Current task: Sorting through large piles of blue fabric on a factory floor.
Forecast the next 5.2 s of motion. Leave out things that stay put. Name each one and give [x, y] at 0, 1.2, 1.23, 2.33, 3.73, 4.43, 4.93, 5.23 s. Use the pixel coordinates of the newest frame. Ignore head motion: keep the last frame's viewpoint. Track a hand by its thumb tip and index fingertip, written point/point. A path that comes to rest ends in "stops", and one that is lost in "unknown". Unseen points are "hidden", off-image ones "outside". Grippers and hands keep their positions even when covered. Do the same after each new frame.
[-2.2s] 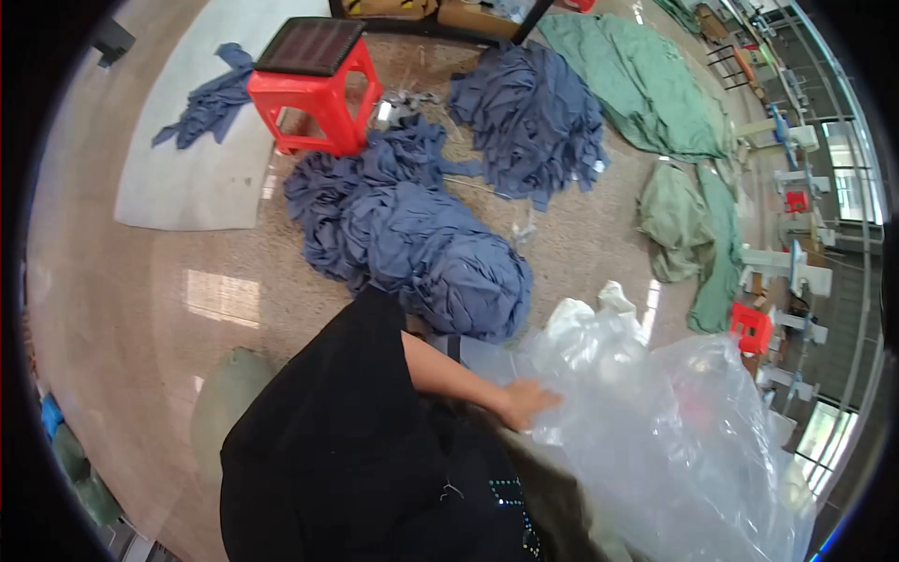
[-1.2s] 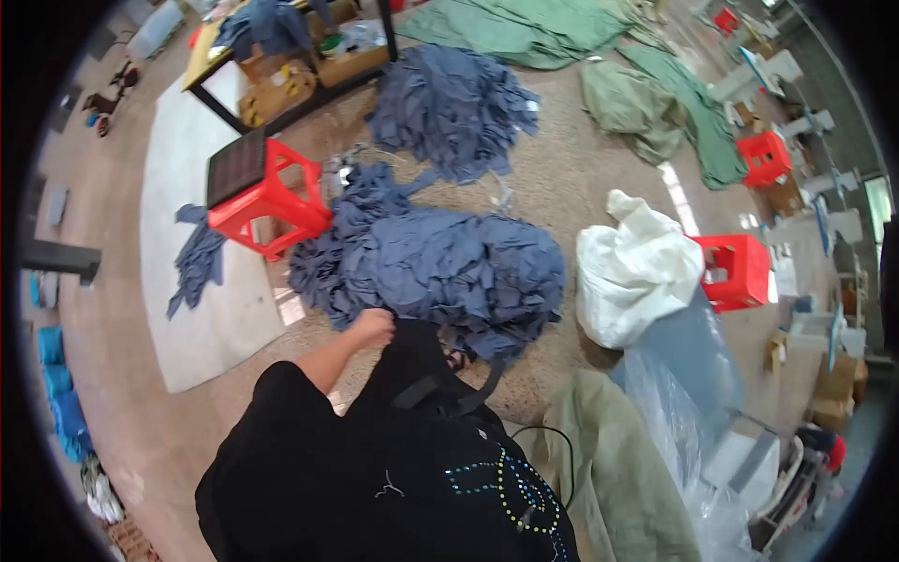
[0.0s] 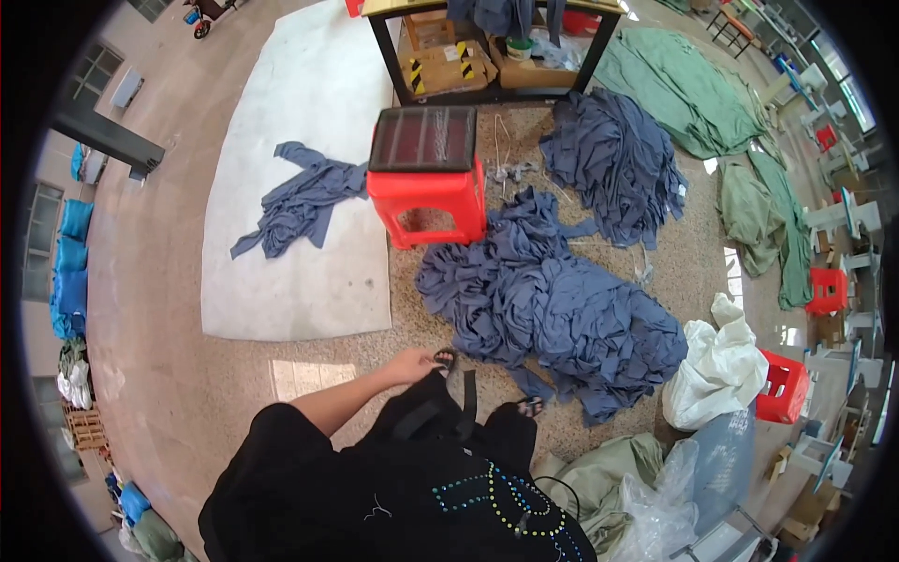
red stool with black cushion: [426, 176] [423, 171] [423, 171] [416, 130] [403, 108] stops
bunch of blue garments: hidden hidden hidden hidden [533, 239] [563, 228] [592, 191] [541, 128]
left hand: [429, 365]/[431, 364] [421, 211]/[427, 218] [418, 209]/[424, 215] [415, 194]/[419, 196] [526, 236]/[531, 243] [577, 223]/[577, 226] [584, 203]/[598, 199] [550, 47]/[555, 48]
right hand: [525, 497]/[526, 497] [399, 451]/[392, 454] [389, 441]/[384, 444] [388, 345]/[383, 352] [540, 265]/[552, 260] [574, 245]/[578, 246] [601, 187]/[603, 182] [596, 211]/[609, 206]

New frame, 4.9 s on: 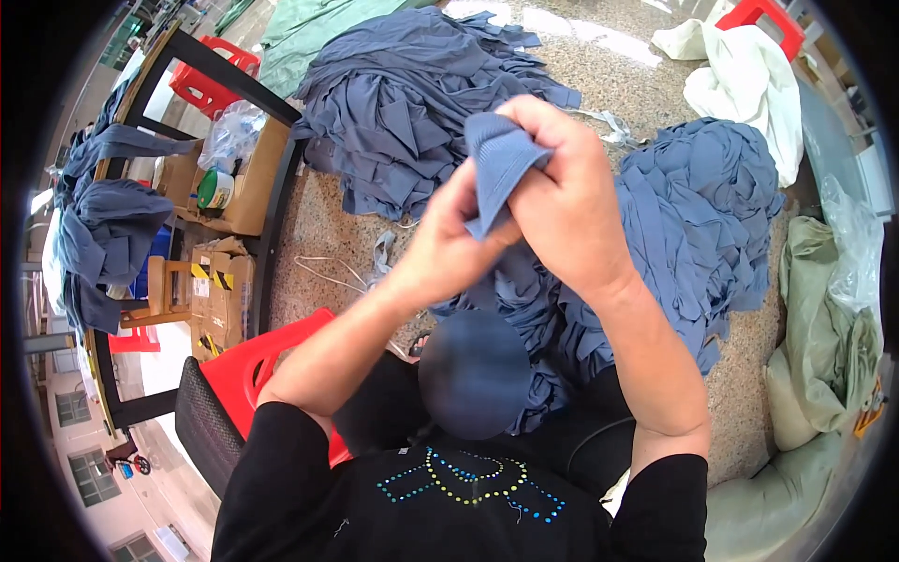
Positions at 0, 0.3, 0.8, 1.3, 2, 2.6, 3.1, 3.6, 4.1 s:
bunch of blue garments: [503, 197] [290, 253] [290, 286] [367, 305] [246, 287] [452, 274] [431, 300] [577, 226] [571, 37]
left hand: [525, 234]/[524, 183] [73, 227]/[90, 200] [241, 278]/[239, 269] [354, 334]/[349, 317] [116, 361]/[102, 356] [466, 294]/[457, 233] [456, 324]/[464, 288] [563, 331]/[541, 257] outside
right hand: [506, 168]/[492, 151] [542, 190]/[537, 151] [551, 264]/[551, 264] [493, 254]/[499, 251] [565, 275]/[576, 263] [425, 177]/[431, 185] [439, 385]/[410, 271] [532, 282]/[543, 237] [666, 223]/[669, 208]

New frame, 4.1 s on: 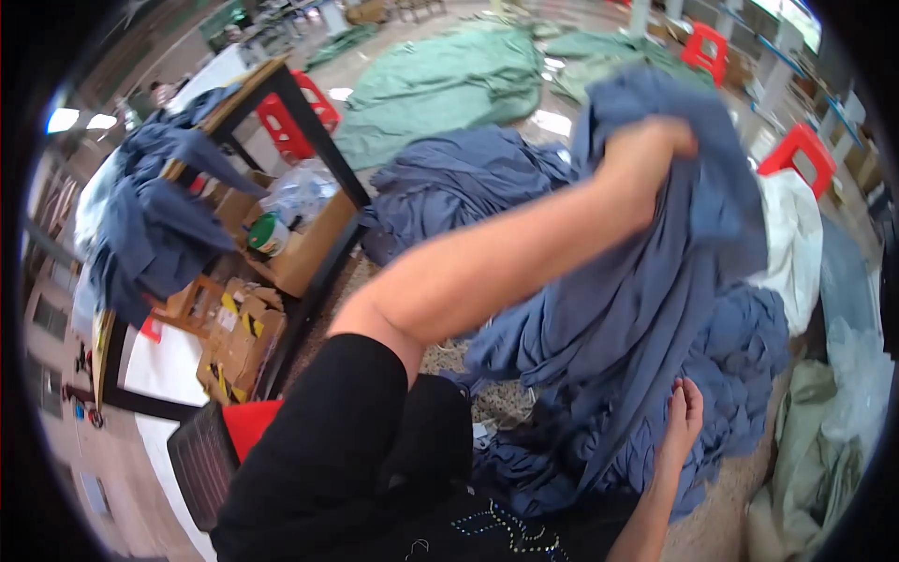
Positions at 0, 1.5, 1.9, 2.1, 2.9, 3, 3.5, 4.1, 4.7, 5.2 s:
bunch of blue garments: [646, 253] [500, 198] [530, 227] stops
bunch of blue garments: hidden hidden [604, 403] [574, 414] [534, 370] [522, 358] [547, 390] [555, 425] [499, 316] [466, 358]
left hand: [685, 142]/[683, 142] [378, 123]/[394, 131] [599, 360]/[588, 355] [567, 407]/[575, 398] [498, 281]/[506, 279] [423, 204]/[428, 194] [522, 376]/[530, 373] [543, 453]/[571, 418] [340, 212]/[339, 178] [433, 323]/[433, 308]
right hand: [676, 392]/[681, 377] [597, 474]/[619, 464] [559, 423]/[559, 415] [540, 444]/[546, 430] [626, 409]/[635, 400] [680, 417]/[689, 413] [701, 419]/[701, 417] [661, 437]/[665, 439] [696, 419]/[691, 404] [614, 499]/[616, 486]

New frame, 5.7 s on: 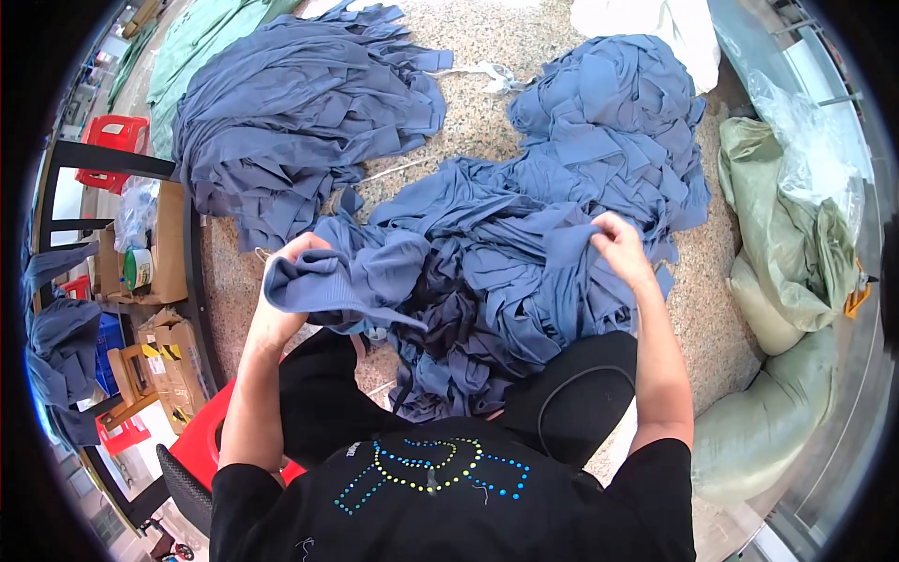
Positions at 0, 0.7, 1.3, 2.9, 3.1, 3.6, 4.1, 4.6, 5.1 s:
bunch of blue garments: [358, 274] [401, 235] [449, 322] [130, 317] [209, 297] [277, 278] [254, 328] [103, 256] [189, 123]
left hand: [332, 268]/[332, 266] [357, 214]/[354, 202] [444, 327]/[482, 225] [53, 354]/[54, 338] [129, 294]/[141, 271] [239, 263]/[243, 252] [388, 311]/[386, 244] unknown
right hand: [592, 238]/[589, 232] [509, 303]/[528, 288] [565, 249]/[567, 242] [676, 171]/[674, 150] [781, 182]/[779, 166] [463, 252]/[447, 232] [393, 276]/[368, 268] [310, 297]/[293, 249] [363, 234]/[378, 191]

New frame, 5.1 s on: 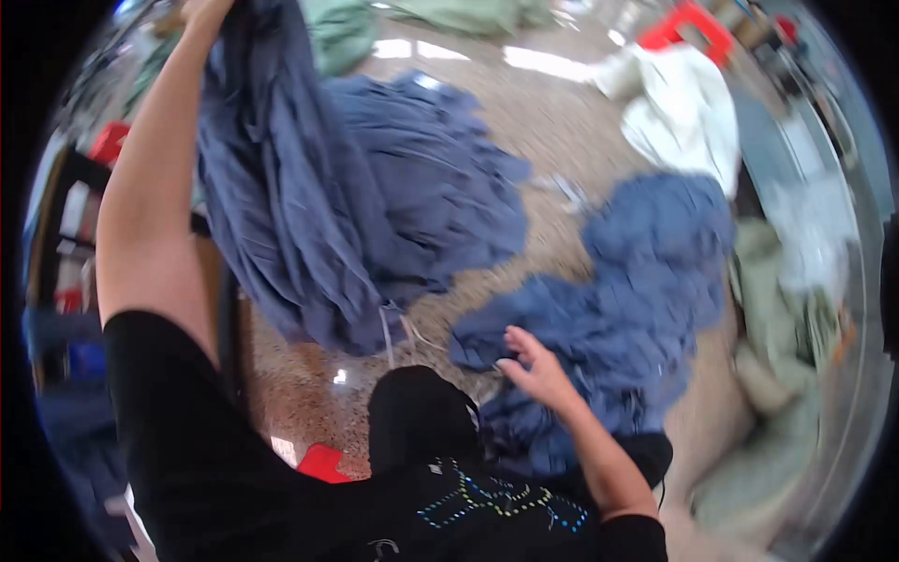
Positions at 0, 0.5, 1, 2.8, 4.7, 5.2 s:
bunch of blue garments: [288, 197] [322, 179] stops
bunch of blue garments: hidden [530, 322] [507, 313] [466, 394] [368, 511] [417, 416]
left hand: outside [508, 353]/[524, 322] [486, 319]/[479, 314] [483, 371]/[466, 351] [296, 519]/[263, 518] [411, 409]/[402, 395]
right hand: [502, 369]/[511, 326] [552, 411]/[552, 404] [558, 470]/[556, 462] [590, 393]/[589, 390] [512, 338]/[507, 315] [508, 367]/[509, 358]

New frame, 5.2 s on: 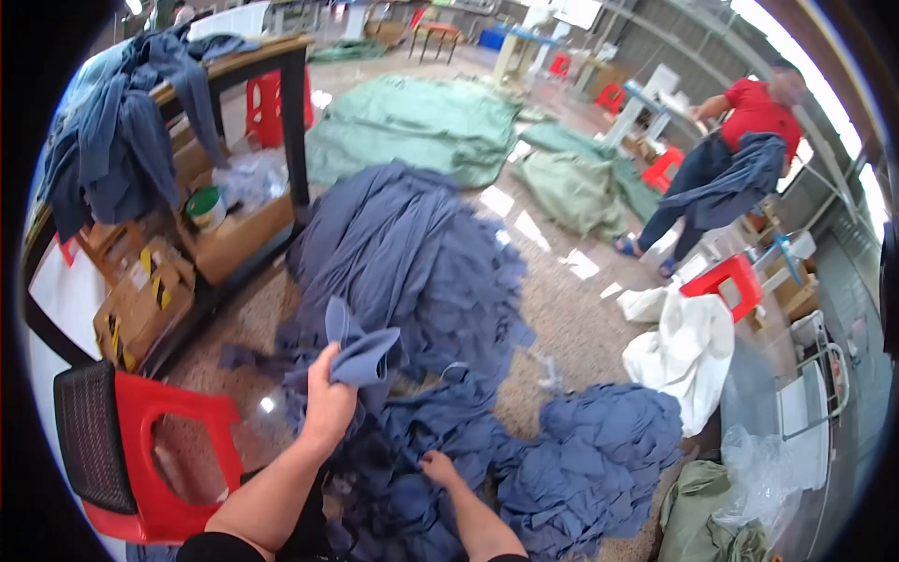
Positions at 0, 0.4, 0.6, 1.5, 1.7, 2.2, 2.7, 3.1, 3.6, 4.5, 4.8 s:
bunch of blue garments: [351, 372] [378, 351] [380, 353] [386, 345] [406, 365] [390, 362] [379, 353] [375, 330] [370, 324] [353, 323] [355, 324]
white paper pattern strips: hidden [808, 183] [808, 183] [808, 183] [808, 183] [808, 183] [808, 183] [552, 107] [508, 122] [432, 158] [421, 190]
left hand: [352, 364]/[354, 351] [386, 352]/[386, 337] [395, 347]/[387, 328] [393, 336]/[394, 325] [423, 358]/[424, 351] [415, 347]/[412, 336] [397, 341]/[398, 337] [388, 324]/[389, 322] [389, 305]/[391, 303] [378, 301]/[380, 293] [379, 303]/[380, 296]
right hand: [417, 463]/[422, 459] [426, 459]/[430, 456] [429, 465]/[428, 467] [433, 475]/[432, 483] [438, 488]/[437, 491] [454, 483]/[452, 483] [526, 246]/[514, 255] [587, 102]/[581, 109] [547, 147]/[546, 139] [510, 236]/[492, 221] [505, 242]/[488, 229]

